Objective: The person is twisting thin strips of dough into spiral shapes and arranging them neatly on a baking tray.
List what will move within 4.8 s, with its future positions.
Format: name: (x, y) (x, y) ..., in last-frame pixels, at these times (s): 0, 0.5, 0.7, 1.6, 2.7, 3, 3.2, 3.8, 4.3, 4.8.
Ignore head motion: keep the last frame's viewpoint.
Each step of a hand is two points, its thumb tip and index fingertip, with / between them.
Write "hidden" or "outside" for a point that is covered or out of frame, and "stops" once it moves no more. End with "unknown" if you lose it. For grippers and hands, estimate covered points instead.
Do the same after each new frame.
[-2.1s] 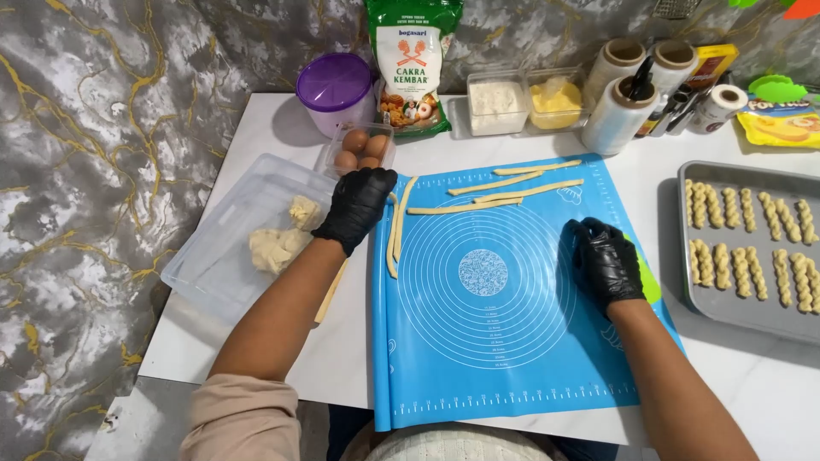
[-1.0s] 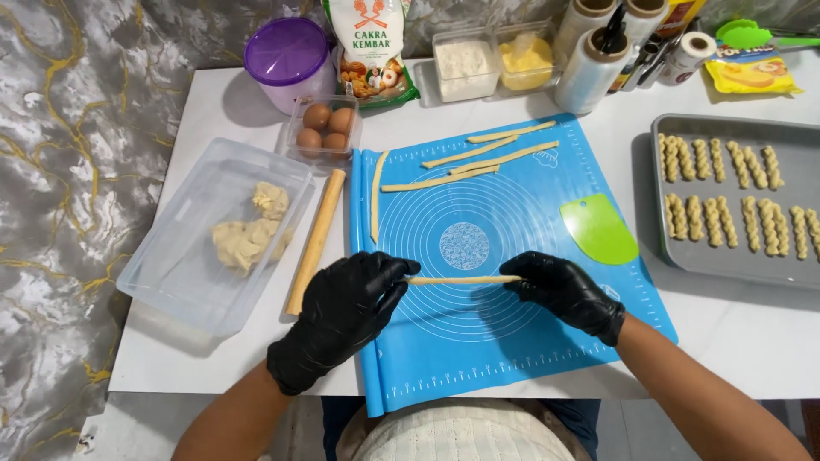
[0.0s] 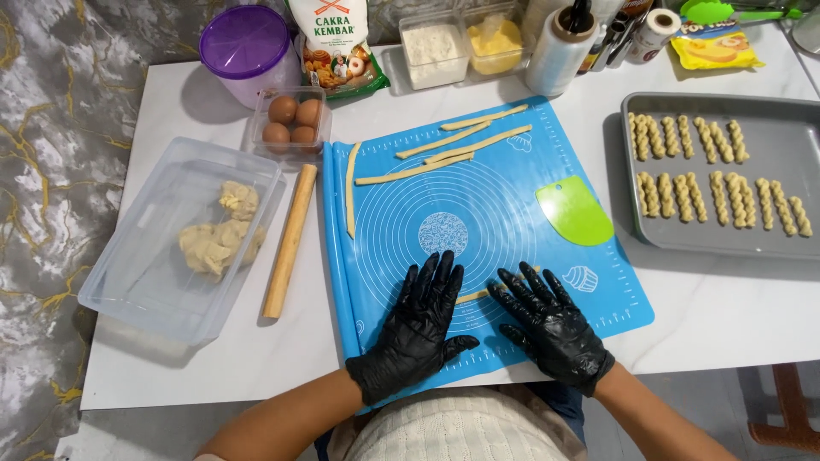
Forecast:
dough strip: (471, 296) (476, 292) (463, 292) (426, 272) (419, 260) (412, 264) (411, 263) (423, 245) (459, 282) (453, 285)
left hand: (480, 340)/(462, 271) (476, 400)/(470, 312) (467, 410)/(468, 330) (431, 395)/(431, 324) (432, 385)/(419, 317) (390, 335)/(414, 313) (395, 326)/(410, 307) (397, 282)/(367, 287) (379, 310)/(413, 275) (404, 355)/(412, 318)
right hand: (500, 327)/(490, 289) (488, 314)/(476, 274) (472, 285)/(452, 249) (371, 238)/(354, 195) (434, 237)/(409, 208) (397, 226)/(376, 196) (409, 216)/(372, 184) (469, 216)/(465, 210) (512, 296)/(510, 265) (499, 267)/(494, 224)

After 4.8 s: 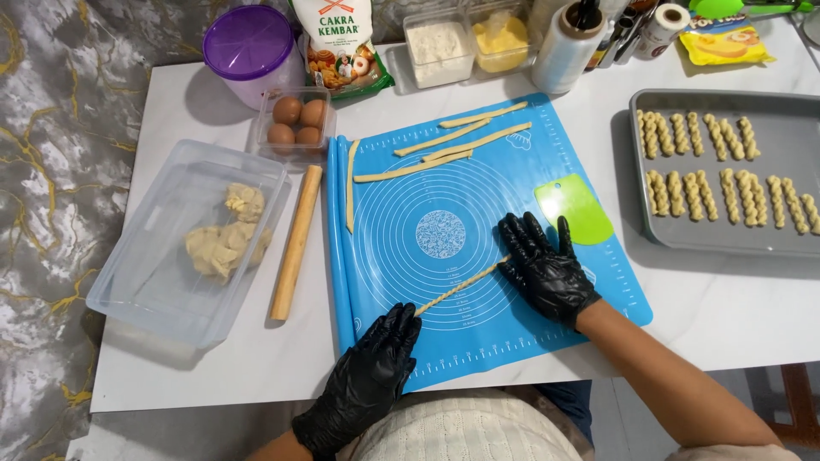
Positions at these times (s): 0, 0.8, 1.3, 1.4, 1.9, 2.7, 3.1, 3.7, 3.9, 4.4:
dough strip: (460, 287) (450, 281) (459, 274) (456, 276) (444, 226) (443, 214) (442, 214) (418, 187) (411, 177) (416, 176)
left hand: (411, 356)/(419, 320) (392, 320)/(416, 306) (380, 318)/(407, 303) (367, 311)/(397, 287) (368, 253)/(368, 236) (428, 192)/(442, 176) (430, 192)/(440, 169) (410, 171)/(413, 153) (388, 155)/(389, 139) (389, 157)/(385, 152)
right hand: (505, 267)/(500, 225) (467, 245)/(485, 238) (512, 243)/(502, 237) (513, 240)/(499, 228) (525, 215)/(518, 195) (449, 197)/(452, 175) (442, 192)/(439, 176) (426, 201)/(410, 206) (434, 190)/(421, 183) (443, 183)/(438, 163)

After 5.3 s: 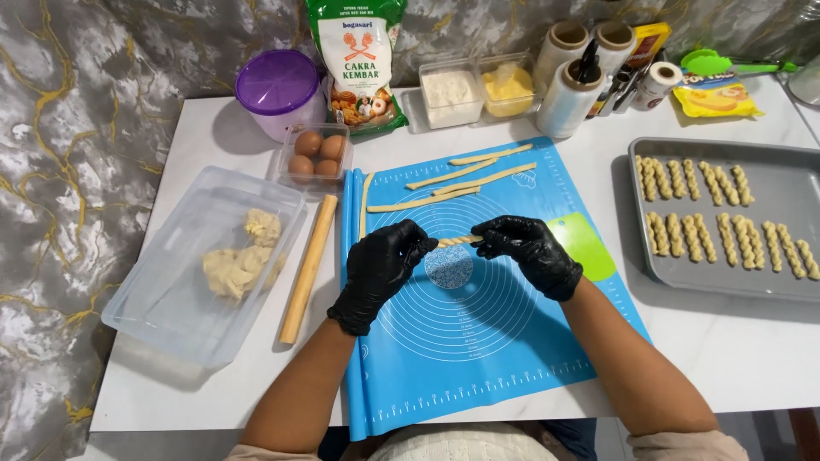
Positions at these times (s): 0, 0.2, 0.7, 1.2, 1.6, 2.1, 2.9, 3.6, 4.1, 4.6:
dough strip: (456, 241) (459, 241) (455, 246) (441, 251) (454, 242) (473, 257) (456, 262) (459, 261) stops
green plastic dough scraper: (583, 246) (583, 246) (583, 246) (583, 246) (583, 246) (574, 244) (574, 229) (470, 234) (500, 222) (511, 233)
left hand: (428, 242)/(425, 244) (431, 240)/(415, 252) (430, 236)/(413, 255) (425, 216)/(445, 238) (457, 255)/(451, 247) (462, 268)/(470, 255) (452, 277)/(462, 249) (459, 276)/(470, 259) (455, 272)/(465, 247) (456, 264)/(460, 253)
right hand: (485, 238)/(473, 224) (485, 247)/(478, 220) (482, 245)/(476, 225) (463, 267)/(460, 253) (487, 267)/(482, 243) (550, 251)/(581, 205) (558, 248)/(591, 195) (483, 255)/(479, 212) (498, 221)/(506, 179) (484, 253)/(483, 216)

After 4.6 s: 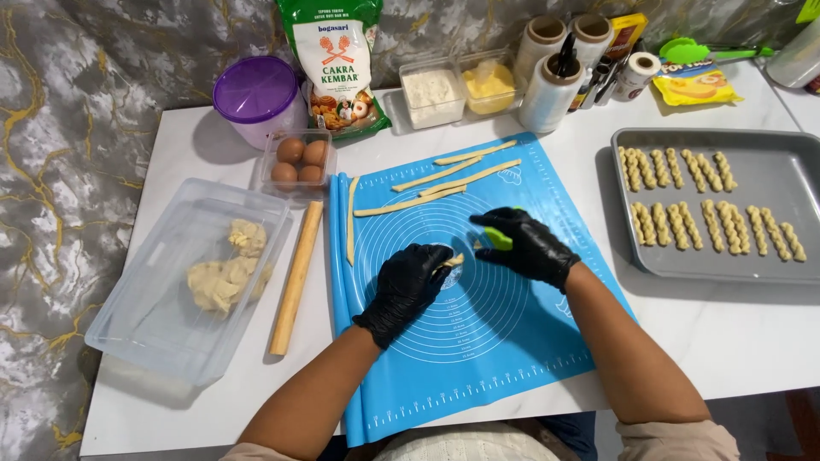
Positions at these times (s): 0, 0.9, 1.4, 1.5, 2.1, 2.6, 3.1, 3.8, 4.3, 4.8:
dough strip: (452, 261) (656, 187) (767, 138) (755, 145) (744, 176) stops
green plastic dough scraper: (500, 233) (538, 234) stops
left hand: (447, 266)/(450, 254) (449, 262)/(451, 238) (448, 263)/(452, 238) (447, 264)/(453, 239) (448, 264)/(454, 239) (449, 263)/(454, 249) (465, 264)/(465, 245) (237, 240)/(228, 240) (251, 220)/(246, 202) (356, 253)/(340, 244)
right hand: (474, 253)/(471, 216) (667, 182)/(665, 170) (805, 149)/(777, 131) (799, 145)/(770, 136) (764, 188)/(765, 178) (528, 237)/(520, 215) (467, 255)/(460, 228) (475, 257)/(460, 239) (473, 256)/(459, 241) (486, 244)/(475, 227)

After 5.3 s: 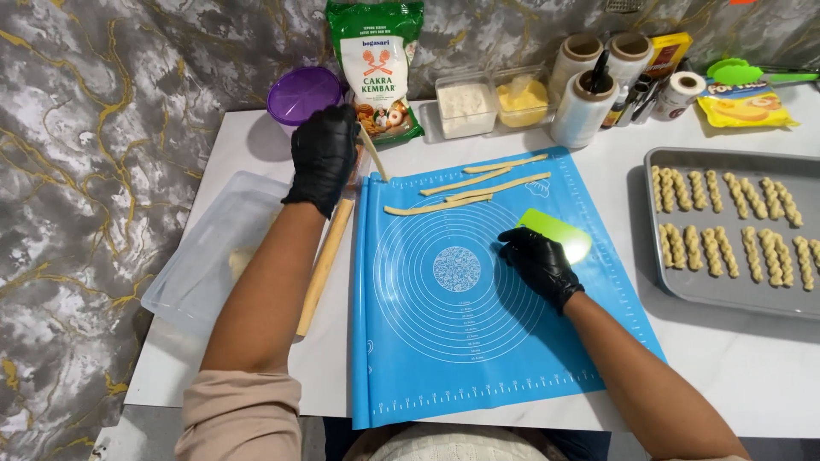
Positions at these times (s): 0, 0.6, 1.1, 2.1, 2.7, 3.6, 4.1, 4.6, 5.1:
dough strip: (373, 152) (479, 215) (486, 292) (488, 310) (476, 309) (450, 304) (451, 279) (441, 297) (426, 302)
left hand: (360, 122)/(348, 120) (476, 171)/(455, 164) (445, 292)/(440, 284) (492, 360)/(484, 292) (473, 432)/(484, 353) (466, 426)/(482, 362) (437, 373)/(419, 304) (458, 428)/(451, 354) (436, 419)/(441, 360)
right hand: (510, 249)/(499, 236) (507, 239)/(471, 232) (535, 297)/(527, 285) (506, 350)/(507, 311) (483, 293)/(465, 260) (399, 249)/(384, 212) (500, 285)/(484, 245) (439, 259)/(424, 230) (413, 261)/(399, 226)

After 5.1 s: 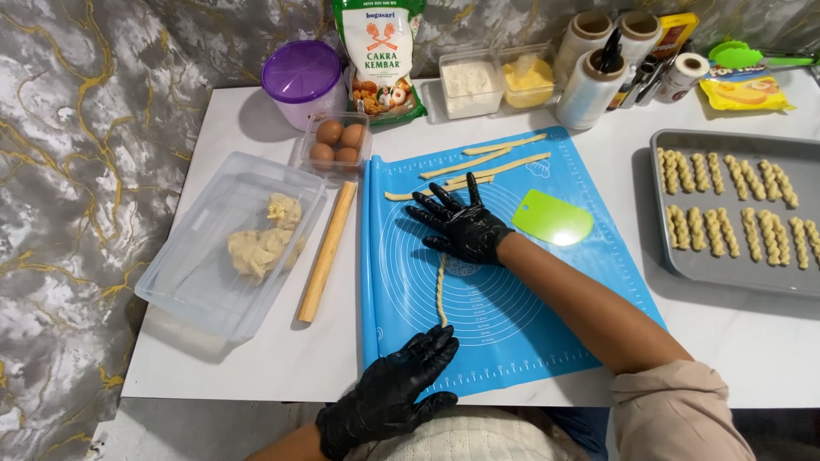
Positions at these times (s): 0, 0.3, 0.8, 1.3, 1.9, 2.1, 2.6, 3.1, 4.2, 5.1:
dough strip: (441, 284) (441, 249) (436, 270) (438, 265) (444, 259) (472, 262) (494, 295) (490, 297) (462, 286) (455, 289)
left hand: (455, 399)/(459, 341) (398, 348)/(421, 323) (478, 237)/(496, 217) (417, 250)/(430, 221) (420, 218)/(425, 209) (421, 257)/(442, 233) (442, 319)/(458, 286) (450, 376)/(453, 328) (426, 349)/(434, 323) (384, 319)/(390, 300)
right hand: (422, 244)/(406, 207) (422, 312)/(394, 277) (424, 347)/(398, 306) (470, 354)/(440, 326) (477, 305)/(471, 290) (536, 289)/(524, 282) (553, 299)/(547, 283) (524, 301)/(532, 251) (479, 247)/(485, 215) (523, 256)/(512, 251)

